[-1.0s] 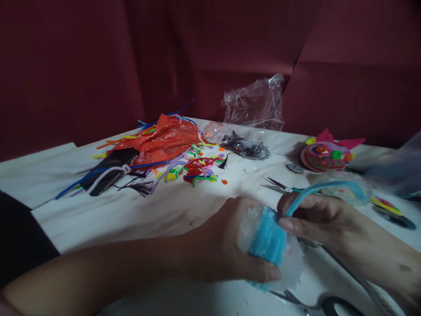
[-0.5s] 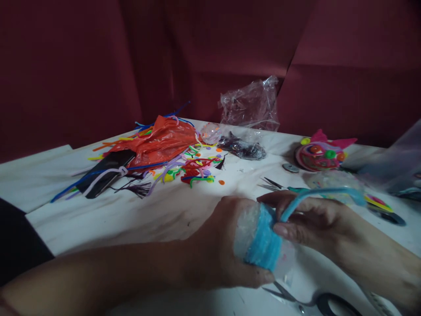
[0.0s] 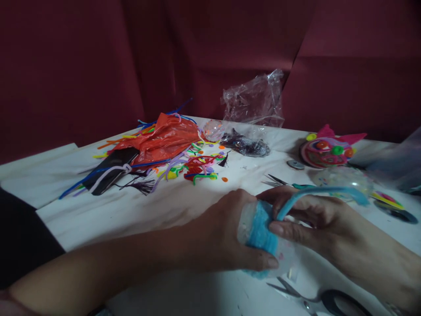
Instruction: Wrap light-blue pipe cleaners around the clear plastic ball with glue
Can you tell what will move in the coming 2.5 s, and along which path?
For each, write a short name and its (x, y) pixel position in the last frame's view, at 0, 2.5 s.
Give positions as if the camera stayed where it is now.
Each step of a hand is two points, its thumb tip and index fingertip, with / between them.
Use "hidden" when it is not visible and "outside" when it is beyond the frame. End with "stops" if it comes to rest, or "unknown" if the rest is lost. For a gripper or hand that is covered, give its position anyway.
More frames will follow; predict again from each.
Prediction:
light-blue pipe cleaner: (307, 191) (298, 191)
left hand: (284, 272)/(261, 209) (283, 248)/(267, 215)

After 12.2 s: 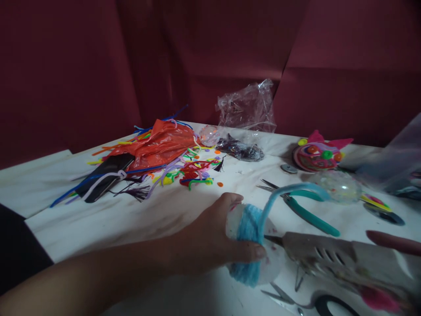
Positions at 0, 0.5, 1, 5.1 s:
clear plastic ball with blue wrapping: (253, 244) (255, 246) (256, 246) (258, 263)
light-blue pipe cleaner: (282, 190) (283, 192) (286, 195) (292, 227)
white hot glue gun: hidden hidden (298, 226) (298, 211)
left hand: (270, 257)/(245, 203) (271, 262)/(242, 201) (273, 265)/(244, 201) (272, 300)/(264, 224)

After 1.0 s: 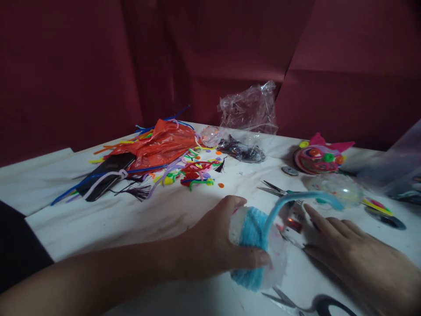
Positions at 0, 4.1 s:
clear plastic ball with blue wrapping: (258, 248) (261, 264)
light-blue pipe cleaner: (289, 197) (295, 228)
white hot glue gun: (299, 228) (302, 212)
left hand: (276, 266)/(246, 202) (275, 302)/(267, 225)
right hand: (318, 240)/(304, 212) (264, 246)/(253, 216)

